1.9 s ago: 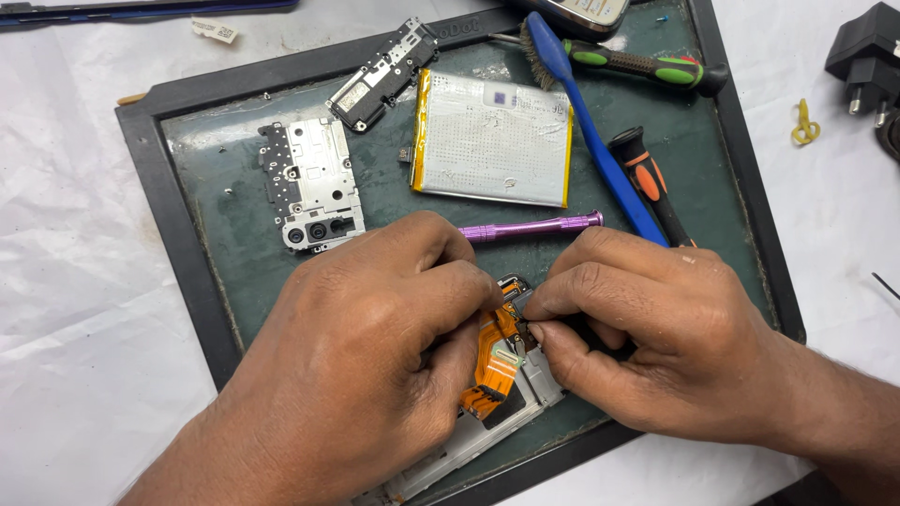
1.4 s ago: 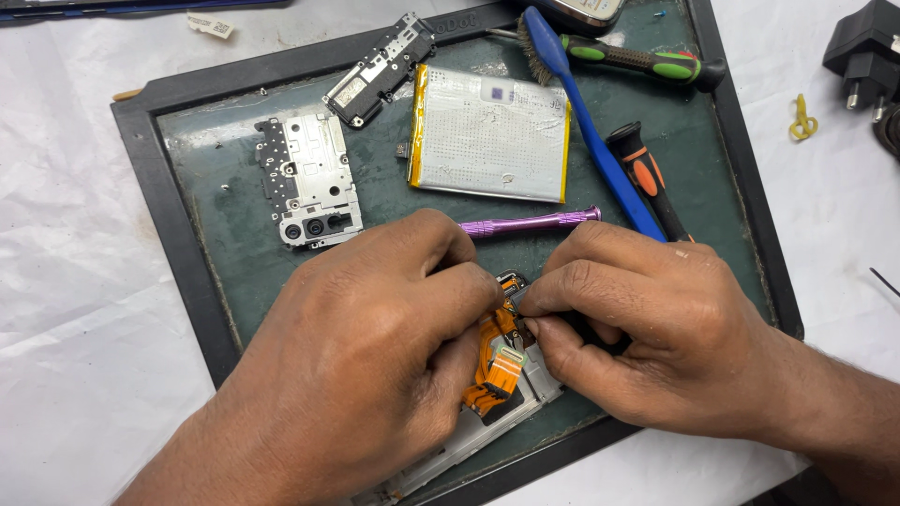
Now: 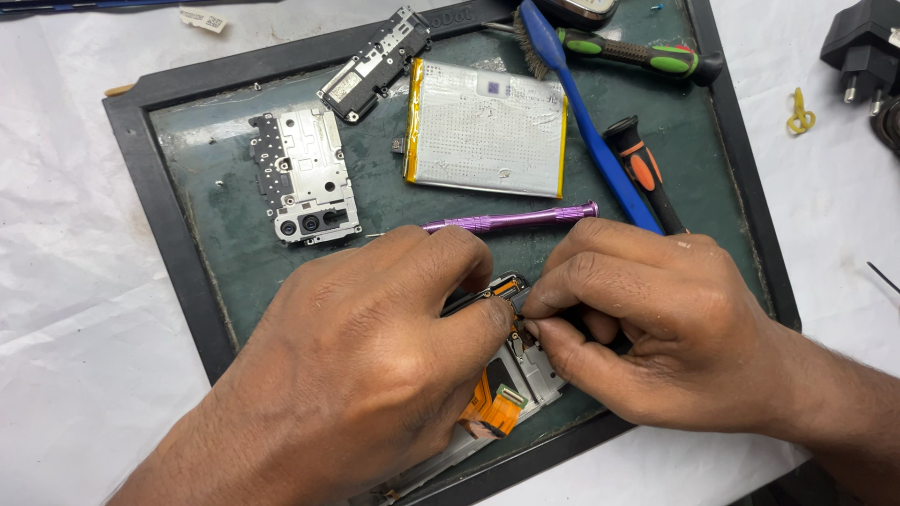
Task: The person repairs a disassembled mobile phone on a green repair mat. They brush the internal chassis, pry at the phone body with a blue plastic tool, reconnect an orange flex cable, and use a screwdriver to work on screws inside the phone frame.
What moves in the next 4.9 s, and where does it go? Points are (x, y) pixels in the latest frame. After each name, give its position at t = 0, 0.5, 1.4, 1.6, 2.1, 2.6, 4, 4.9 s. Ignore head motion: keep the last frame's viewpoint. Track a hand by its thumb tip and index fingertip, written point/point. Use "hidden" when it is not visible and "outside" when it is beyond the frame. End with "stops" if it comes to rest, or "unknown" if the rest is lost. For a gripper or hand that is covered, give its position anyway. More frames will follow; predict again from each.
left hand: (476, 350)/(488, 316) (479, 353)/(489, 326) (478, 350)/(495, 318) (479, 347)/(489, 322) (483, 346)/(487, 328) (481, 350)/(490, 331) (485, 333)/(489, 324) (476, 333)/(479, 320)
right hand: (546, 330)/(539, 318) (547, 334)/(537, 319) (556, 334)/(557, 320) (553, 337)/(559, 322) (551, 329)/(561, 322) (558, 322)/(562, 315) stops

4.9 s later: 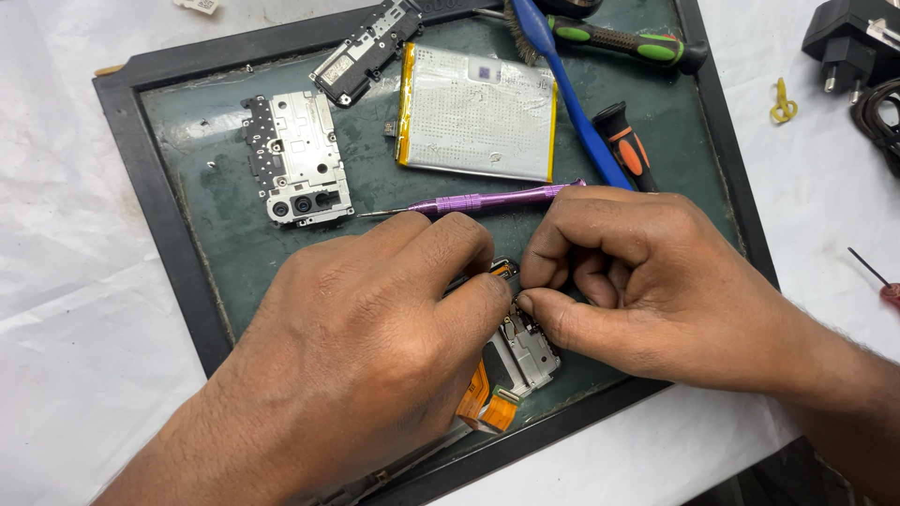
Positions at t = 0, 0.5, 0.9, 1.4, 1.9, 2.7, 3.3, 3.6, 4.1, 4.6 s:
orange and black screwdriver: (631, 159) (631, 159) (631, 159) (631, 159) (631, 159) (641, 187) (731, 218) (699, 245) stops
disassembled phone chassis: (465, 423) (464, 424) (463, 421) (442, 420) (441, 417) (445, 416) (451, 418) stops
orange flex cable: (482, 402) (481, 404) (490, 438) (471, 377) (475, 370) (482, 360) (488, 375) (491, 375) stops
left hand: (469, 322)/(471, 308) (463, 334)/(469, 320) (463, 333)/(456, 322) (436, 349)/(459, 311) (440, 350)/(472, 308) (438, 379)/(485, 304) (459, 382)/(481, 309) (457, 376)/(478, 312) stops
right hand: (542, 314)/(549, 303) (538, 311)/(545, 303) (539, 308)/(542, 302) (532, 307)/(525, 296) (612, 171)/(623, 142) (627, 189)/(658, 205) (695, 242)/(700, 173) (652, 275)/(678, 195) (651, 272)/(661, 197) (649, 273)/(667, 196)

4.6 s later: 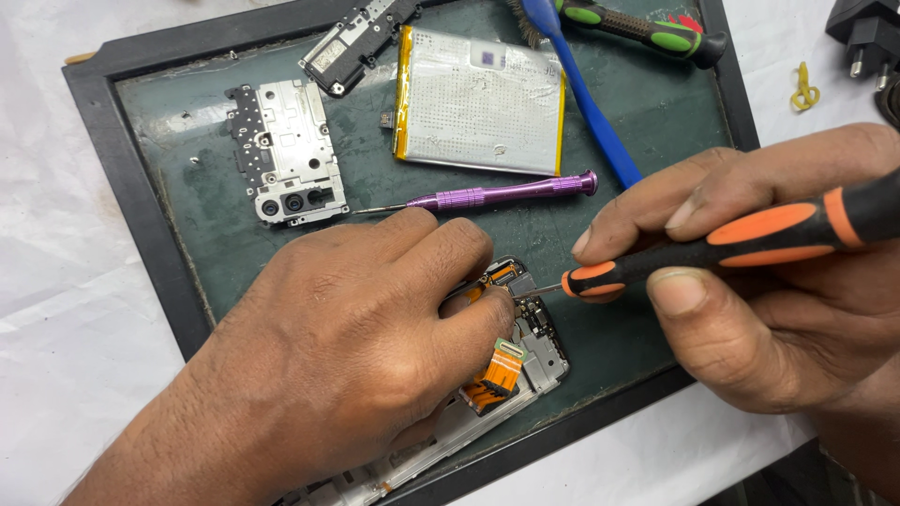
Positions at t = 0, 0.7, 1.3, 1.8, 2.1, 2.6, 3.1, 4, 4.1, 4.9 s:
orange and black screwdriver: (714, 246) (714, 252) (716, 253) (716, 253) (715, 254) (711, 276) (739, 262) (717, 279) (720, 270) (718, 263)
orange flex cable: (499, 374) (501, 373) (501, 373) (502, 372) (502, 372) (502, 372) (507, 371) (516, 367) stops
left hand: (461, 370)/(478, 316) (462, 375)/(483, 317) (462, 375)/(483, 317) (465, 371)/(481, 314) (463, 372)/(479, 315) (461, 369)/(479, 315) (467, 362)/(483, 314) (474, 355)/(491, 311) stops
right hand: (661, 272)/(680, 190) (663, 275)/(680, 197) (665, 273)/(685, 195) (664, 273)/(685, 197) (663, 274)/(687, 194) (595, 302)/(602, 246) (586, 304)/(593, 263) (569, 310)/(565, 268) (574, 305)/(574, 264) (572, 306)/(570, 263)

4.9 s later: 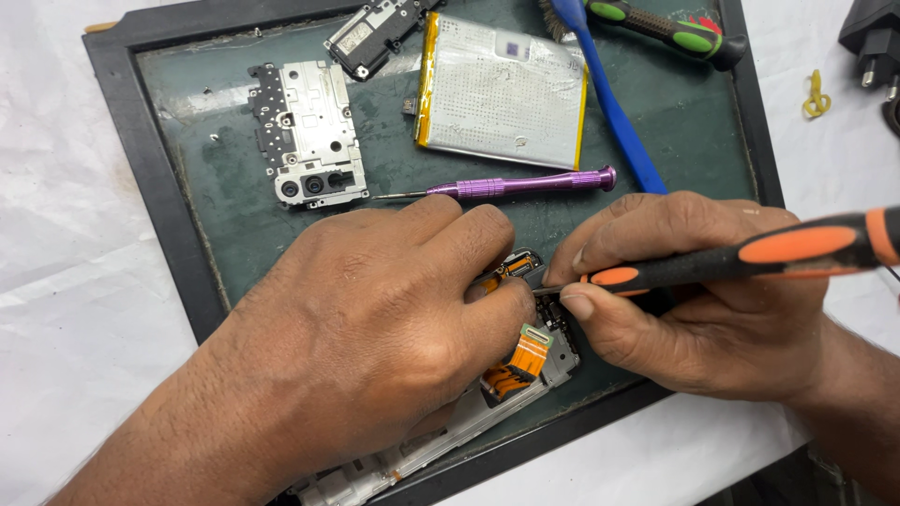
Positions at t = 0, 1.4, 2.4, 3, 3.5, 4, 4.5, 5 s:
orange and black screwdriver: (734, 261) (727, 258) (719, 247) (708, 257) (718, 267) (717, 272) (708, 252) (733, 189)
orange flex cable: (522, 363) (526, 360) (516, 369) (517, 381) (513, 375) (519, 384) (509, 377) (496, 385)
left hand: (476, 348)/(493, 307) (475, 332)/(483, 311) (471, 330)/(481, 307) (461, 342)/(487, 301) (459, 332)/(483, 307) (464, 333)/(483, 305) (456, 337)/(481, 305) (467, 327)/(492, 294)
right hand: (577, 303)/(578, 260) (578, 300)/(579, 263) (578, 292)/(578, 261) (566, 298)/(565, 270) (571, 308)/(576, 265) (569, 307)/(578, 268) (562, 297)/(570, 258) (587, 249)/(590, 220)

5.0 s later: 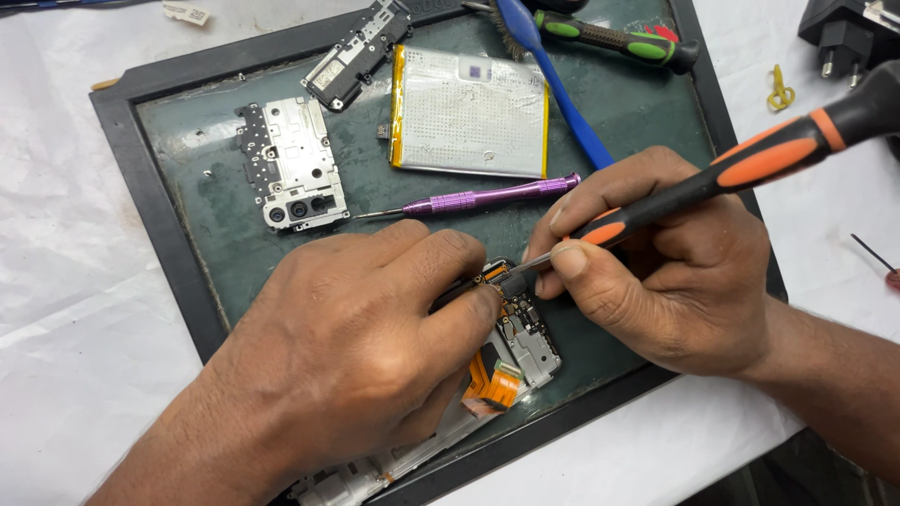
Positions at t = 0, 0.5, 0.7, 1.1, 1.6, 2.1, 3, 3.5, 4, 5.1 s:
orange and black screwdriver: (706, 184) (700, 225) (696, 227) (688, 229) (686, 227) (694, 210) (688, 247) (678, 312) (687, 213) (666, 184)
orange flex cable: (492, 388) (488, 348) (494, 357) (497, 354) (499, 354) (497, 350) (500, 353) (501, 351) (496, 344) (495, 342)
left hand: (462, 334)/(483, 300) (474, 301)/(468, 286) (481, 294)/(468, 286) (485, 293)/(464, 288) (485, 290)/(461, 295) (483, 289)/(460, 295) (486, 289)/(459, 296) (486, 288)/(463, 294) (485, 288)/(464, 289) (485, 280)/(464, 289)
right hand: (572, 251)/(573, 223) (559, 283)/(564, 251) (560, 284)/(562, 254) (555, 284)/(556, 255) (556, 285)/(557, 255) (559, 274)/(567, 244) (550, 286)/(555, 252) (529, 316)/(547, 276) (548, 278)/(560, 240) (544, 266)/(550, 269)

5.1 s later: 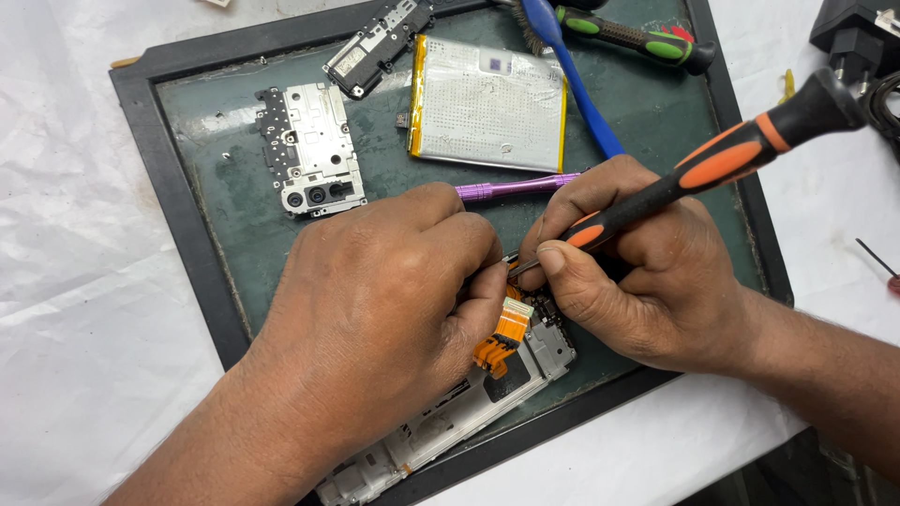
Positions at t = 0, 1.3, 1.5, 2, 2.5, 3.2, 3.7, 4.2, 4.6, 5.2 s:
orange and black screwdriver: (675, 184) (686, 189) (681, 207) (675, 220) (686, 223) (684, 208) (714, 203) (732, 199) (724, 218) (725, 230)
disassembled phone chassis: (453, 399) (441, 394) (441, 393) (442, 393) (445, 393) (443, 392) (448, 388) (461, 371) (474, 365) (474, 369)
left hand: (491, 275)/(470, 284) (466, 290)/(466, 282) (462, 291)/(467, 281) (460, 291)/(463, 287) (468, 296)/(472, 283) (465, 298)/(472, 289) (435, 278)/(448, 253) (391, 348)/(395, 302) (380, 359)/(383, 339) (357, 374)/(362, 350)
right hand: (551, 263)/(556, 267) (557, 257)/(555, 238) (552, 269)/(553, 242) (550, 278)/(549, 249) (557, 280)/(557, 245) (555, 268)/(554, 247) (573, 260)/(573, 230) (601, 230)/(593, 197) (600, 245)/(591, 210) (598, 250)/(591, 217)

